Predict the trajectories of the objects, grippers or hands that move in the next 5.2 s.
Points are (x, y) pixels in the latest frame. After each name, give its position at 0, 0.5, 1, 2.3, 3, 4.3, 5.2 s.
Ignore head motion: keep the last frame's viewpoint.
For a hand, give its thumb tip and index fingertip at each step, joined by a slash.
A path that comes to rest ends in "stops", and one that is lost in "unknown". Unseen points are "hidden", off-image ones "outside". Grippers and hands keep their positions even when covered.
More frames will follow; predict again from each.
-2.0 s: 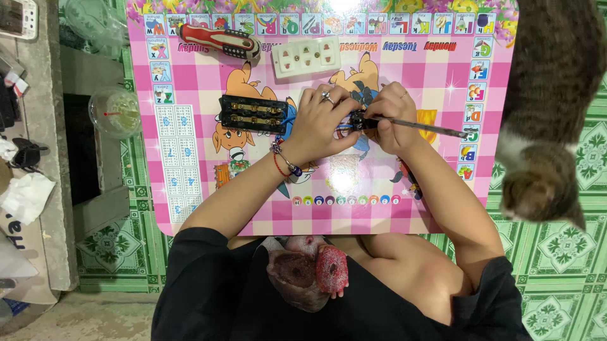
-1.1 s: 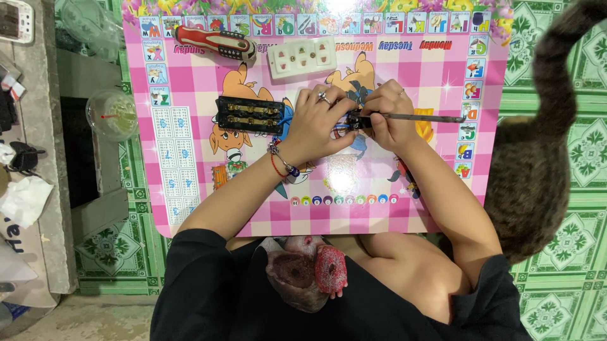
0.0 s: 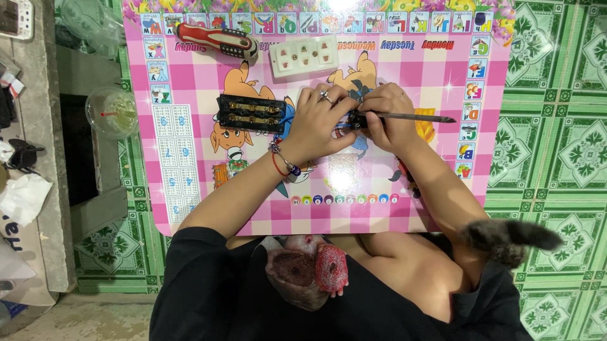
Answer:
metal screwdriver shaft: (408, 117) (408, 113) (402, 111) (400, 107) (388, 107) (390, 113) (389, 107)
right hand: (370, 116)/(362, 109) (375, 119)/(363, 111) (360, 118)/(363, 110) (364, 114)/(359, 112) (358, 113)/(358, 107) (361, 116)/(363, 110) (367, 113)/(355, 103)

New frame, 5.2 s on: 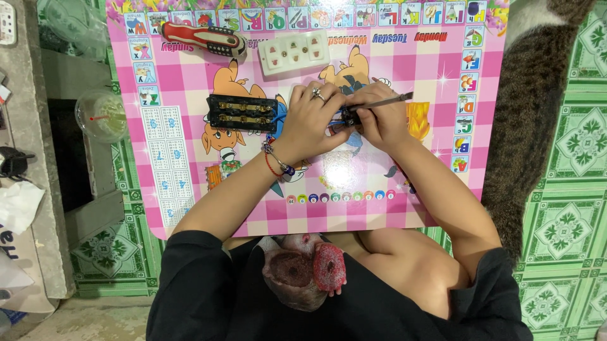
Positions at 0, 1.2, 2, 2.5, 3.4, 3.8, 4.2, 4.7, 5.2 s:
metal screwdriver shaft: (381, 102) (381, 110) (360, 107) (370, 94) (371, 105) (380, 99) (379, 101) stops
right hand: (359, 109)/(347, 99) (344, 110)/(349, 102) (347, 109)/(348, 97) (355, 103)/(347, 102) (350, 106)/(353, 105) (355, 104)/(352, 101) (353, 106)/(352, 101) stops

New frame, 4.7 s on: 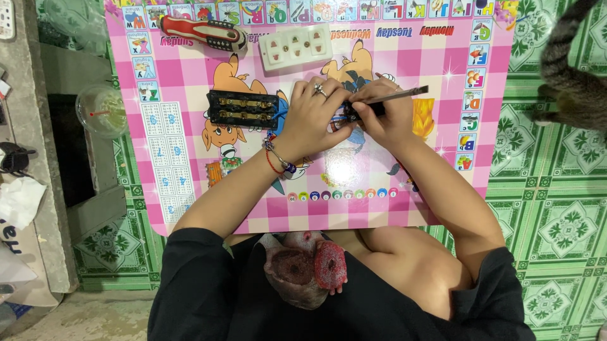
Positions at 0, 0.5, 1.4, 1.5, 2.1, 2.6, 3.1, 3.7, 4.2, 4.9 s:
metal screwdriver shaft: (387, 98) (384, 101) (379, 107) (379, 107) (375, 107) (378, 105) (380, 104) (374, 114) (379, 108) (363, 116)
right hand: (354, 102)/(360, 98) (352, 105)/(356, 101) (355, 108)/(356, 101) (355, 108)/(356, 101) (356, 107)/(350, 100) (348, 110)/(354, 103) (353, 108)/(354, 104) (356, 114)/(349, 105) (351, 110)/(354, 103) (357, 113)/(348, 104)

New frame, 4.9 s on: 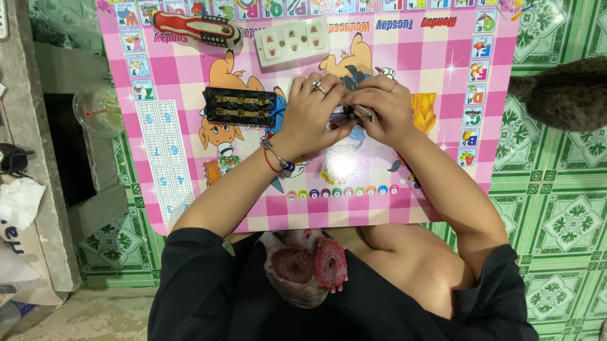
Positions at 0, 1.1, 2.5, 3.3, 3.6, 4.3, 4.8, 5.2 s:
metal screwdriver shaft: (361, 112) (359, 104) (384, 85) (378, 95) stops
left hand: (353, 120)/(342, 101) (337, 120)/(329, 106) (363, 121)/(350, 102) stops
right hand: (355, 109)/(346, 100) (345, 103)/(337, 98) (364, 108)/(359, 107) stops

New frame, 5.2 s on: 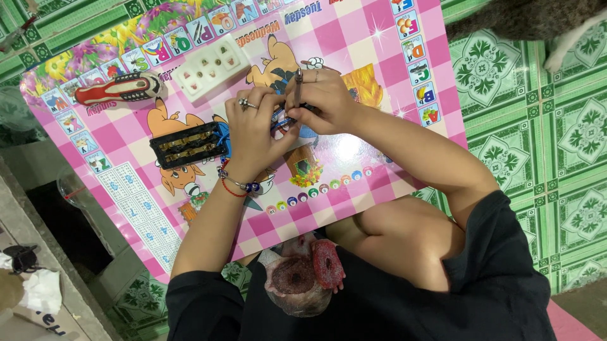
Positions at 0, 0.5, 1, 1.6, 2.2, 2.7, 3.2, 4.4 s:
metal screwdriver shaft: (298, 89) (317, 87) (311, 95) (306, 94) (308, 90) (312, 88) (309, 95) (320, 99)
small black electrical plug: hidden (295, 107) (286, 110) stops
left hand: (300, 119)/(282, 107) (303, 121)/(289, 100) (298, 121)/(282, 103) (293, 121)/(280, 103) (296, 121)/(283, 104) (297, 123)/(283, 105) (297, 122)/(283, 105) (282, 121)/(273, 125)

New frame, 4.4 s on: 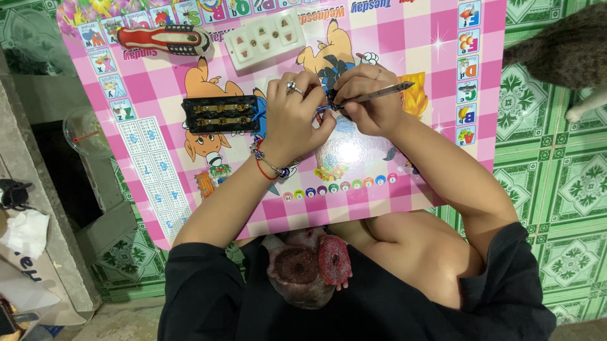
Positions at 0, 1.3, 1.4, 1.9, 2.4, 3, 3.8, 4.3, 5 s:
metal screwdriver shaft: (375, 95) (362, 91) (364, 95) (381, 110) (375, 104) (373, 100) (373, 106) (360, 111) (376, 104)
left hand: (325, 109)/(317, 110) (326, 111)/(318, 112) (327, 111)/(319, 112) (326, 110)/(319, 111) (330, 114)/(322, 109) (339, 111)/(329, 89) stops
right hand: (346, 107)/(340, 102) (340, 102)/(341, 92) (340, 103)/(340, 100) (356, 117)/(343, 105) (346, 108)/(341, 106) (355, 106)/(338, 103) (356, 111)/(337, 104) (340, 119)/(341, 106) (354, 109)/(340, 103)

